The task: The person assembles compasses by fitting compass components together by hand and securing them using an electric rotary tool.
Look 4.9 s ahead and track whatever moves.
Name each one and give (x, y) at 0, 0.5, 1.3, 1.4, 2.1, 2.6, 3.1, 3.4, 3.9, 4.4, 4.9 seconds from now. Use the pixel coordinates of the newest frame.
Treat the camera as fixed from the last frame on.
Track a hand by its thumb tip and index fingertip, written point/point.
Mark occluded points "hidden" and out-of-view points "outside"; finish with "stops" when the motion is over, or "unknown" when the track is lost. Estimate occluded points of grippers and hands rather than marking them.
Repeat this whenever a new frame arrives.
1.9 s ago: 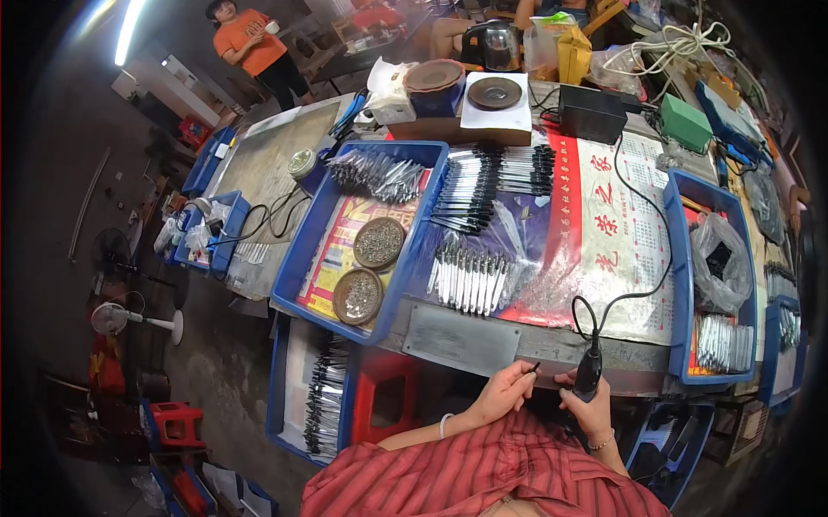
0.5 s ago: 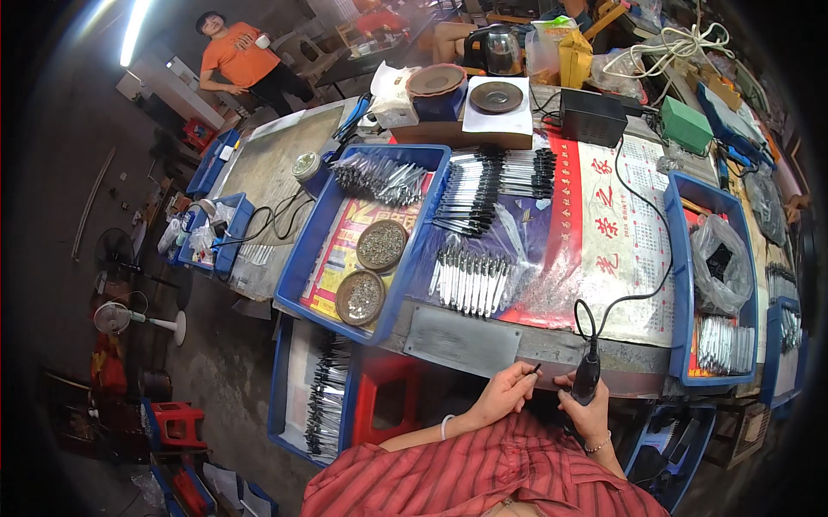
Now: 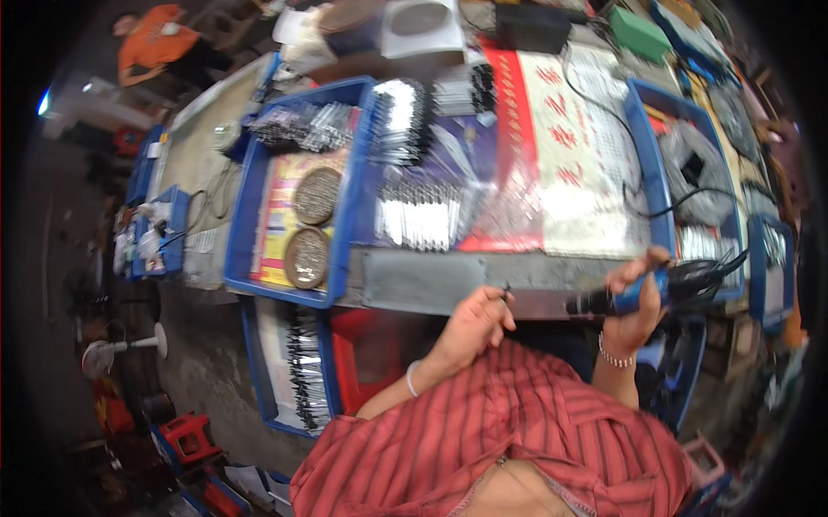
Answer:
black and blue electric rotary tool: (647, 291) (639, 236) (614, 217) (615, 220) (628, 248) (631, 268) (625, 271) (628, 272) (628, 270) (630, 274) (592, 250)
metal compass with black top: (502, 304) (489, 297) (488, 299) (490, 297) (508, 270) (519, 274) (510, 275) (513, 278) (514, 276) (506, 272) (499, 280)
left hand: (501, 302)/(510, 299) (490, 289)/(498, 289) (490, 283)/(499, 289) (491, 281)/(499, 287) (506, 242)/(524, 242) (516, 246)/(525, 263) (507, 249)/(525, 258) (510, 252)/(528, 262) (511, 248)/(523, 266) (506, 250)/(514, 259) (490, 256)/(502, 263)
right hand: (646, 279)/(656, 249) (615, 220)/(638, 193) (584, 203)/(601, 175) (586, 206)/(605, 176) (601, 245)/(630, 204) (603, 258)/(630, 225) (585, 260)/(617, 229) (589, 258)/(618, 228) (592, 260)/(617, 226) (592, 262)/(623, 230) (559, 267)/(570, 241)

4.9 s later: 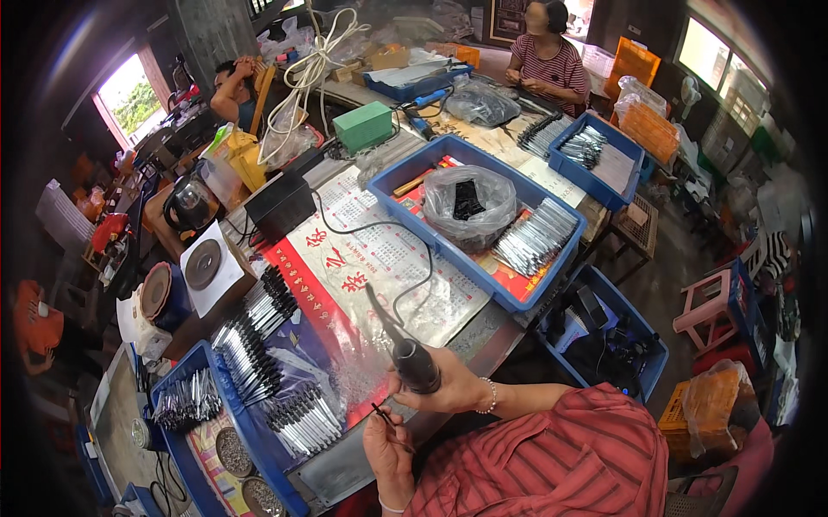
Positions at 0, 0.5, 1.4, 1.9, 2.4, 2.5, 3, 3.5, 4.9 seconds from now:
black and blue electric rotary tool: (414, 364) (424, 398) (436, 390) (448, 380) (449, 382) (449, 382) (441, 385) (431, 398) (433, 401)
metal compass with black top: (389, 424) (395, 434) (411, 423) (419, 417) (417, 417) (417, 417) (413, 424) (410, 431) (409, 434)
left hand: (368, 416)/(382, 411) (376, 430)/(390, 424) (396, 422)/(406, 428) (409, 416)/(419, 420) (413, 416)/(417, 417) (413, 417)/(416, 419) (411, 417)/(412, 420) (399, 429)/(401, 426) (401, 430)/(402, 433)
right hand: (399, 400)/(395, 374) (431, 422)/(423, 398) (441, 416)/(429, 396) (450, 410)/(444, 393) unknown

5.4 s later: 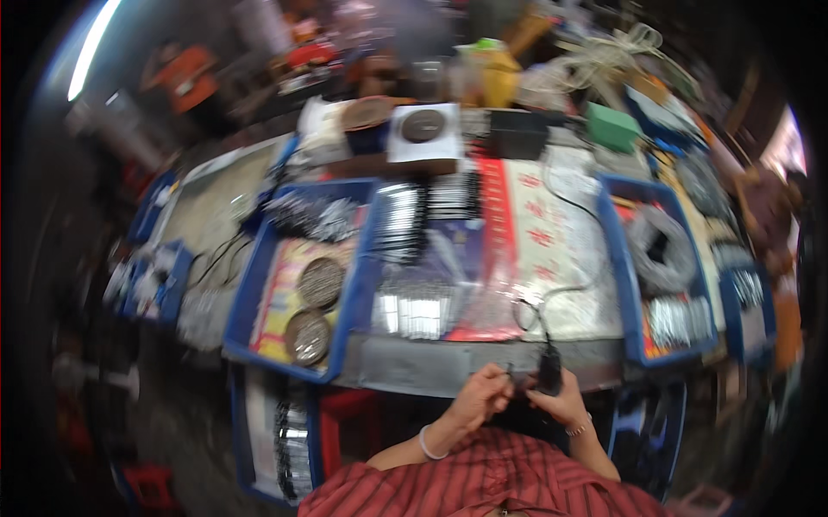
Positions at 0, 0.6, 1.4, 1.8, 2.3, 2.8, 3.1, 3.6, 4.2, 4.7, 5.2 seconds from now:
black and blue electric rotary tool: (549, 371) (552, 364) (620, 354) (623, 355) (628, 362) (632, 369) (628, 367) (577, 337) (526, 330) (509, 342) (492, 342)
metal compass with black top: (506, 379) (497, 386) (498, 386) (498, 387) (497, 386) (488, 392) (482, 396) (488, 402) (510, 399) (496, 395) (482, 393)
left hand: (503, 375)/(503, 380) (496, 382)/(496, 387) (497, 383)/(497, 387) (496, 383)/(497, 388) (495, 383)/(496, 386) (497, 388)/(494, 384) (482, 386)/(479, 386) (489, 394)/(486, 392) (509, 408)/(507, 396) (496, 404)/(495, 390) (483, 401)/(481, 389)
right hand: (527, 395)/(532, 377) (530, 385)/(535, 368) (620, 344)/(622, 316) (628, 344)/(633, 317) unknown

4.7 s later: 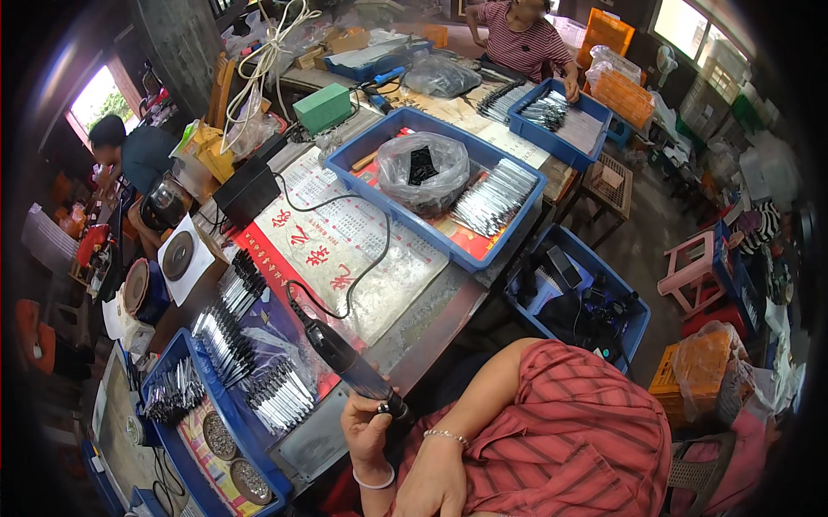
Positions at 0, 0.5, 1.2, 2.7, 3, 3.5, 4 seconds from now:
black and blue electric rotary tool: (352, 366) (342, 376) (347, 376) (447, 283) (431, 287) (399, 302) (414, 301)
metal compass with black top: (383, 410) (374, 416) hidden (378, 441) (367, 424) (370, 422) (374, 411)
left hand: (389, 416)/(380, 407) (380, 422)/(371, 413) (383, 426)/(375, 419) (369, 431)/(369, 430) (361, 417)/(360, 413) (363, 418)/(361, 414) (368, 409)/(369, 406)
right hand: outside outside (441, 468)/(442, 460) (445, 275)/(417, 242) (433, 281)/(412, 243) (410, 302)/(391, 259) (409, 305)/(397, 260)

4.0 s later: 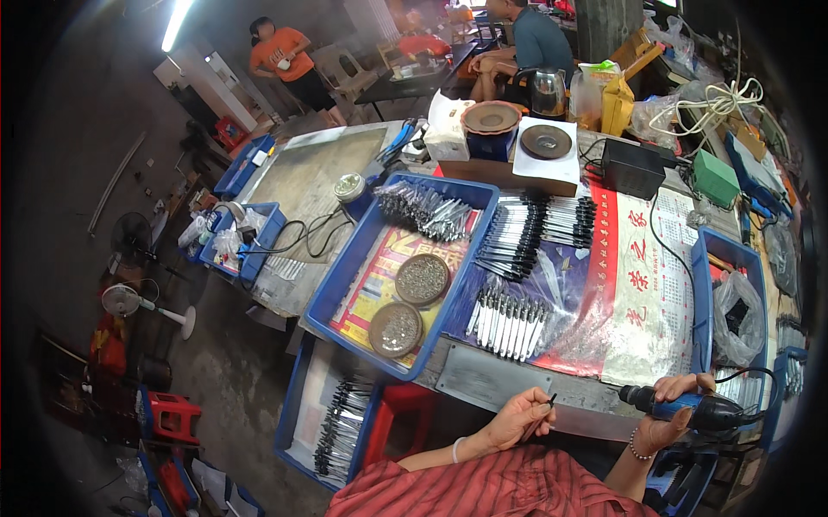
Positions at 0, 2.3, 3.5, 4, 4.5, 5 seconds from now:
black and blue electric rotary tool: (683, 408) (675, 428) stops
right hand: (686, 410)/(702, 372) (667, 431)/(688, 393) stops

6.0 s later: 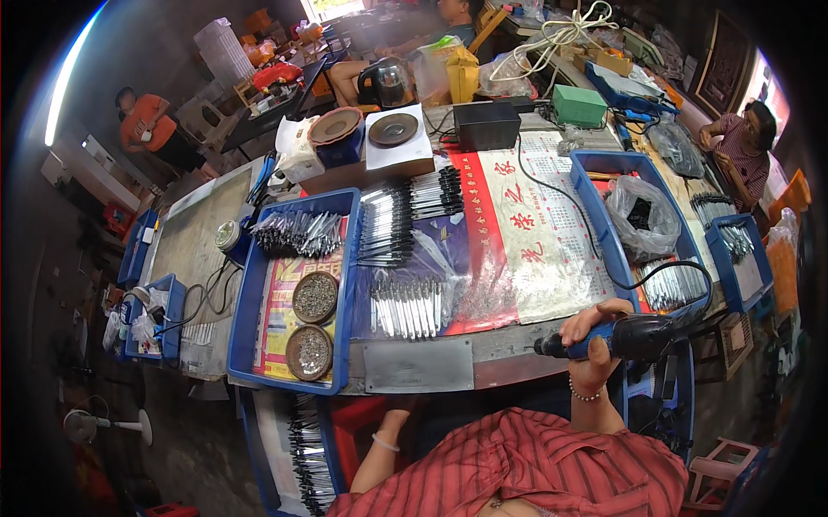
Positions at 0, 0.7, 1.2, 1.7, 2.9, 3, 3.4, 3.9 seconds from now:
black and blue electric rotary tool: (608, 339) (611, 329) (614, 326) (631, 326) (568, 262) (565, 262) (565, 266) (580, 306)
metal compass with black top: hidden hidden (431, 424) (491, 379) (482, 362) stops
right hand: (597, 344)/(606, 304) (600, 333)/(608, 295) (603, 328)/(613, 289) (626, 325)/(633, 287) (550, 253)/(560, 230) (546, 253)/(557, 232) (545, 256)/(556, 233) (587, 322)/(586, 265)

